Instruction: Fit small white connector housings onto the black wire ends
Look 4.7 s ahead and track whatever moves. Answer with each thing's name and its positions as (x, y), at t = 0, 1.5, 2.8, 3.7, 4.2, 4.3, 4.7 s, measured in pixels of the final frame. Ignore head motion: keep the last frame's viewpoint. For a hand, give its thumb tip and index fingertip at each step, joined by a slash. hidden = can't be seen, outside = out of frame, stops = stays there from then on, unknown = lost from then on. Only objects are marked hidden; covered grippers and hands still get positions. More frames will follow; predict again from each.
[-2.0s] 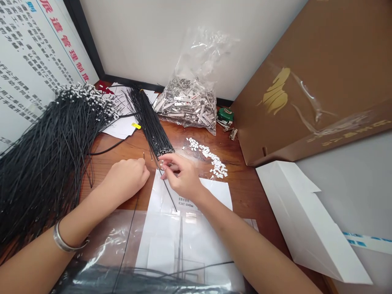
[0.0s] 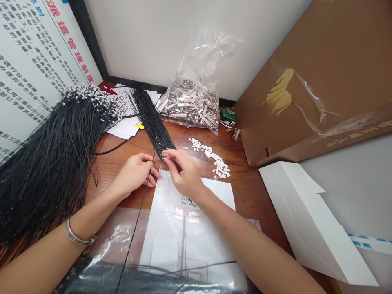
thin black wire: (138, 216) (130, 214) (131, 214) (134, 215) (135, 214) (130, 213) (142, 216)
left hand: (153, 163)/(156, 161) (171, 172)/(167, 174) (163, 162)/(162, 165) (171, 166)/(165, 170) (169, 168)/(172, 174) (169, 169)/(170, 173) (171, 169)/(168, 174)
right hand: (168, 161)/(162, 155) (172, 157)/(172, 148) (166, 159)/(165, 158) (166, 164)/(164, 163) (172, 157)/(171, 160) stops

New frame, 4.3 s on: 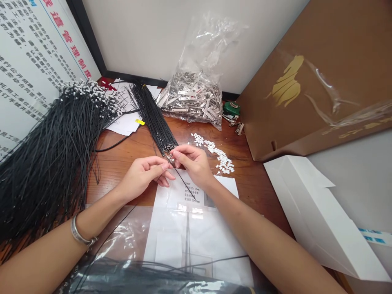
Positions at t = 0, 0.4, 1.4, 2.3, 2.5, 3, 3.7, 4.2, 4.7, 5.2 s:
thin black wire: (132, 210) (144, 213) (130, 210) stops
left hand: (171, 165)/(172, 169) (173, 164)/(170, 170) (169, 161)/(167, 167) (168, 160)/(166, 165) (169, 161)/(167, 166) (167, 160)/(166, 159) stops
right hand: (174, 153)/(172, 155) (170, 156)/(170, 156) (168, 157)/(168, 158) (166, 158)/(167, 160) (166, 159)/(166, 161) (169, 154)/(169, 151) (170, 154)/(174, 154) (167, 155)/(172, 154) (168, 154)/(170, 152) (168, 157)/(169, 156)

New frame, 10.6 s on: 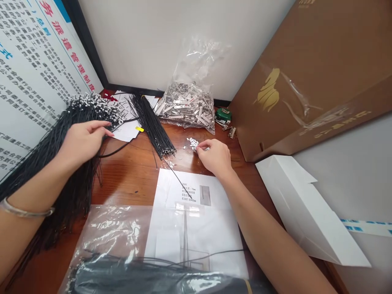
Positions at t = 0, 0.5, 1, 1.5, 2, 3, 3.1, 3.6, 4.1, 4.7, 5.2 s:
thin black wire: (179, 181) (179, 181) (173, 167) (162, 183) (152, 192) (161, 224) (158, 223) (154, 225) (156, 225) (158, 215) (142, 208)
small white connector housing: (197, 147) (198, 136) (179, 145) (173, 150) (170, 152) (154, 172) (154, 171) (155, 171) (160, 165) (165, 160) (164, 160)
left hand: (101, 128)/(106, 127) (138, 138)/(141, 135) (167, 162)/(166, 163) (166, 192)/(166, 195) (153, 205)/(140, 219) (170, 219)/(158, 230) (169, 214)/(159, 222) (165, 246)/(152, 256) (165, 163)/(164, 171) (167, 163)/(168, 167) (165, 163)/(163, 165)
right hand: (199, 148)/(197, 150) (199, 138)/(196, 139) (179, 146)/(178, 144) (174, 151)/(171, 150) (171, 153)/(168, 153) (157, 174)/(155, 174) (158, 173)/(156, 172) (158, 172)/(157, 172) (157, 183)/(153, 187) (167, 160)/(165, 159) (165, 159)/(165, 159)

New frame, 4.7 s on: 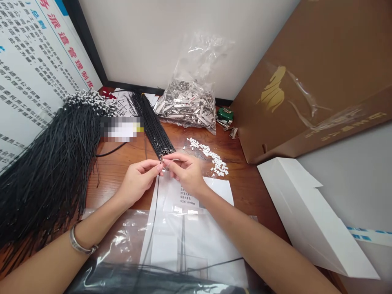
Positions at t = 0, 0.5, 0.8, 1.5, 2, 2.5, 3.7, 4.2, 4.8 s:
thin black wire: (154, 220) (137, 214) (137, 215) (133, 217) (133, 217) (133, 219) (135, 221) stops

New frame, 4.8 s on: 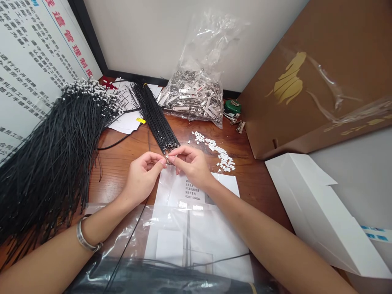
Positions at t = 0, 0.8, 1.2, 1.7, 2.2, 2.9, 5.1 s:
left hand: (167, 159)/(165, 163) (167, 159)/(165, 163) (167, 159)/(165, 162) (167, 160)/(167, 163) (167, 158)/(166, 161) (167, 160)/(167, 163) (155, 160)/(143, 169)

